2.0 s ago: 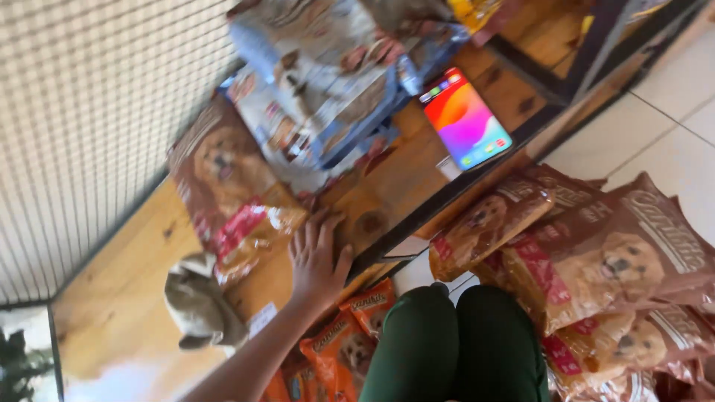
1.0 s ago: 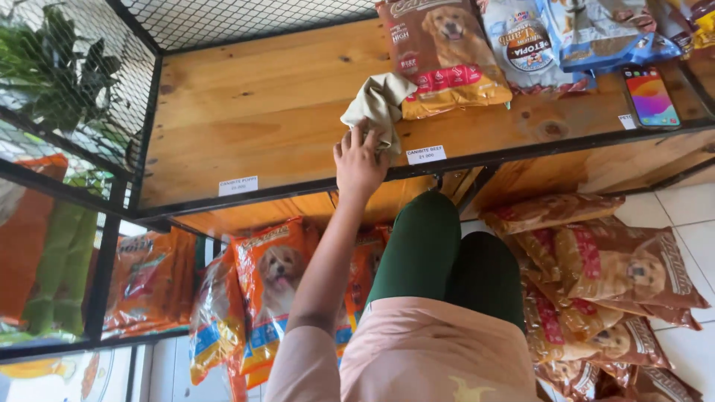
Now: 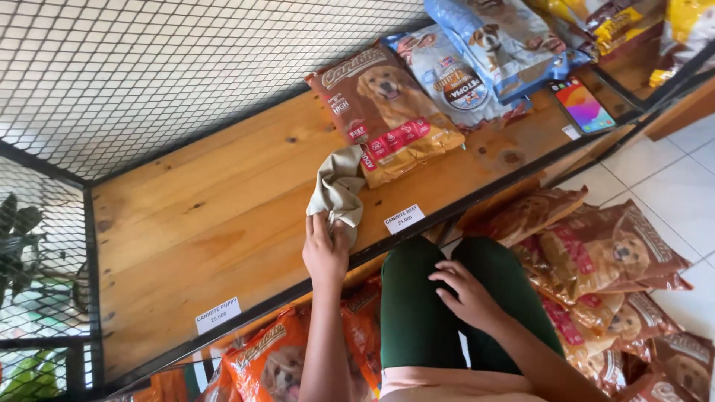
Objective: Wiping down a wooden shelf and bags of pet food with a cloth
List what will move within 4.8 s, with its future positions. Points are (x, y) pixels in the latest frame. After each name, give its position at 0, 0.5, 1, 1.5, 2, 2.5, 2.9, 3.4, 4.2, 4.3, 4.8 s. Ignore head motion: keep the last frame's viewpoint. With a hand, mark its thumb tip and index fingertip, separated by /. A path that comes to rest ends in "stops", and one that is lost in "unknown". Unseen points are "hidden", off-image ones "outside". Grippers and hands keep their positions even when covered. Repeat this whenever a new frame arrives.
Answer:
beige cleaning cloth: (338, 190) (353, 202) (362, 203) (296, 99) (341, 158) (330, 228) (336, 250) (197, 297) (246, 305) (148, 352) (317, 277)
left hand: (339, 224)/(331, 218) (345, 235)/(336, 232) (370, 223)/(352, 210) (284, 99)/(271, 84) (332, 166)/(314, 151) (318, 222)/(294, 209) (326, 236)/(306, 219) (198, 293)/(183, 279) (244, 294)/(241, 296) (174, 322)/(178, 329) (331, 252)/(321, 265)
right hand: (440, 291)/(430, 279) (394, 233)/(385, 221) (388, 238)/(388, 228) (396, 223)/(388, 207) (388, 207)/(382, 203) (380, 231)/(371, 228) (387, 242)/(377, 235) (401, 246)/(388, 234) (396, 240)/(385, 238) (394, 240)/(383, 238) (379, 266)/(369, 242)

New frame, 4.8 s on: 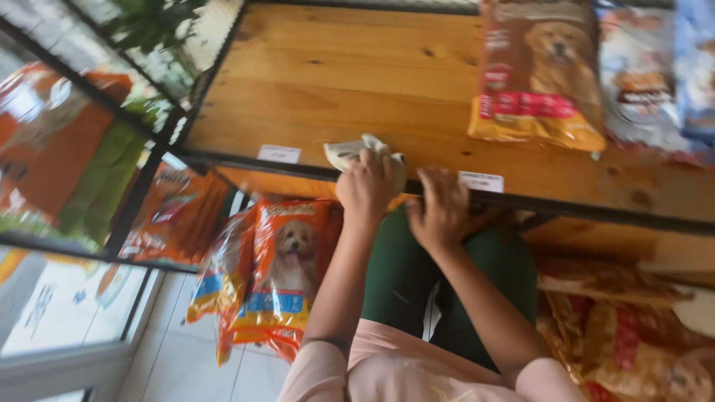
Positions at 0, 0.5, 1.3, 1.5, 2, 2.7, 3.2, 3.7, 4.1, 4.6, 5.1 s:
beige cleaning cloth: (363, 156) (462, 168) (577, 195) (603, 174) (608, 179) (396, 145) (387, 113) (418, 43) (420, 30) (413, 175) (403, 106)
left hand: (384, 161)/(368, 167) (382, 149)/(387, 140) (361, 145)/(359, 135) (362, 144)/(360, 137) (365, 144)/(362, 139) (367, 137)/(367, 130) (300, 141)/(290, 117) (304, 143)/(296, 126) (307, 142)/(299, 124) (298, 142)/(290, 125) (294, 139)/(287, 124)
right hand: (414, 199)/(420, 172) (441, 212)/(457, 171) (588, 190)/(596, 186) (566, 189)/(569, 198) (575, 195)/(588, 190) (396, 158)/(392, 155) (390, 145)/(376, 134) (417, 53)/(420, 40) (413, 46)/(417, 33) (409, 180)/(406, 169) (380, 113)/(389, 106)

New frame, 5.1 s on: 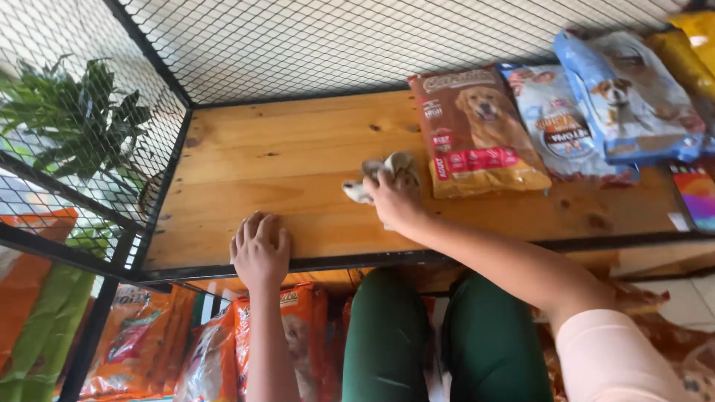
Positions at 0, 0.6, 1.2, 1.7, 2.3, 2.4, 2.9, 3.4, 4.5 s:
beige cleaning cloth: (385, 176) (391, 90) (400, 164) (414, 245) (351, 230) (278, 221) (371, 231) (152, 251) (353, 167)
left hand: (285, 231)/(275, 216) (285, 228)/(277, 216) (289, 228)/(279, 216) (323, 257)/(322, 239) (357, 252)/(349, 235) (290, 245)/(286, 227) (367, 248)/(357, 241) (156, 261)/(138, 255) (363, 177)/(358, 172)
right hand: (365, 187)/(373, 179) (385, 100)/(383, 89) (400, 174)/(403, 164) (411, 245)/(415, 233) (426, 242)/(418, 227) (425, 238)/(419, 225) (420, 241)/(412, 230) (423, 240)/(417, 231) (423, 239)/(419, 225)

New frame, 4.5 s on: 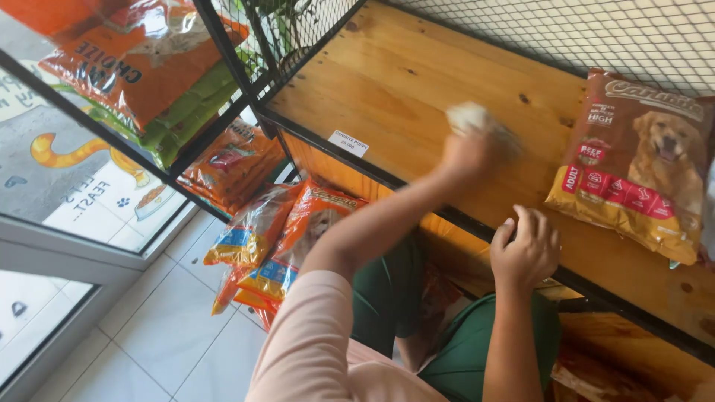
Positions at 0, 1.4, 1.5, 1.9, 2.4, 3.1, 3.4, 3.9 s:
beige cleaning cloth: (478, 125) (502, 207) (522, 210) (485, 148) (422, 74) (544, 56) (430, 108) (549, 60)
left hand: (481, 139)/(479, 132) (320, 101)/(316, 74) (296, 98)/(295, 74) (305, 102)/(304, 102) (317, 108)/(308, 105) (315, 105)/(313, 99) (318, 107)/(315, 99) (317, 101)/(313, 96)
right hand: (511, 219)/(518, 204) (530, 224)/(538, 209) (564, 214)/(581, 198) (484, 162)/(494, 128) (406, 74)/(421, 74) (552, 60)/(558, 71) (428, 122)/(419, 97) (567, 64)/(569, 63)

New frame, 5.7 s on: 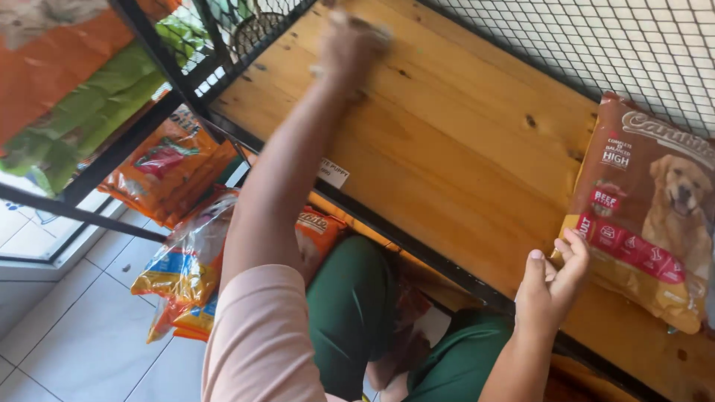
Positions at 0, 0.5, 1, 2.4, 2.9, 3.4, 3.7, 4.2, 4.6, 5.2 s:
beige cleaning cloth: (366, 40) (542, 156) outside (282, 102) (484, 227) (541, 229) (549, 153) (568, 106) (522, 241) (620, 317)
left hand: (379, 49)/(374, 46) (541, 165)/(554, 161) outside (288, 99)/(281, 94) (492, 261)/(498, 229) (415, 173)/(417, 140) (415, 173)/(410, 144) (416, 168)/(414, 145) (409, 169)/(410, 147) (402, 164)/(402, 146)
right hand: (535, 256)/(566, 231) (517, 246)/(537, 220) (511, 242)/(527, 216) (524, 244)/(524, 229) (480, 301)/(493, 250) (497, 241)/(520, 205) (508, 159)/(517, 128) (539, 95)/(549, 82) (472, 249)/(481, 243) (594, 281)/(633, 246)

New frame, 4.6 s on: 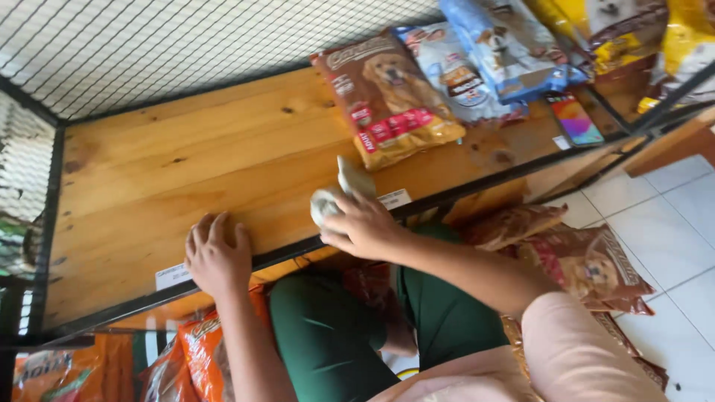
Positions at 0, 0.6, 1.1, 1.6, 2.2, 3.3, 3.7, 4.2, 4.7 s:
beige cleaning cloth: (344, 195) (437, 173) (451, 168) (474, 168) (462, 160) (329, 218) (323, 217) (186, 250) (72, 331)
left hand: (242, 229)/(227, 216) (234, 231)/(220, 221) (237, 238)/(223, 225) (230, 242)/(218, 227) (233, 240)/(221, 226) (337, 229)/(308, 208) (309, 230)/(292, 212) (210, 262)/(204, 257) (80, 314)/(73, 317)
right hand: (326, 231)/(328, 221) (408, 169)/(398, 133) (403, 192)/(396, 175) (465, 177)/(470, 167) (465, 163)/(471, 150) (368, 218)/(364, 192) (373, 207)/(375, 186) (371, 211)/(367, 194) (368, 212)/(361, 198)

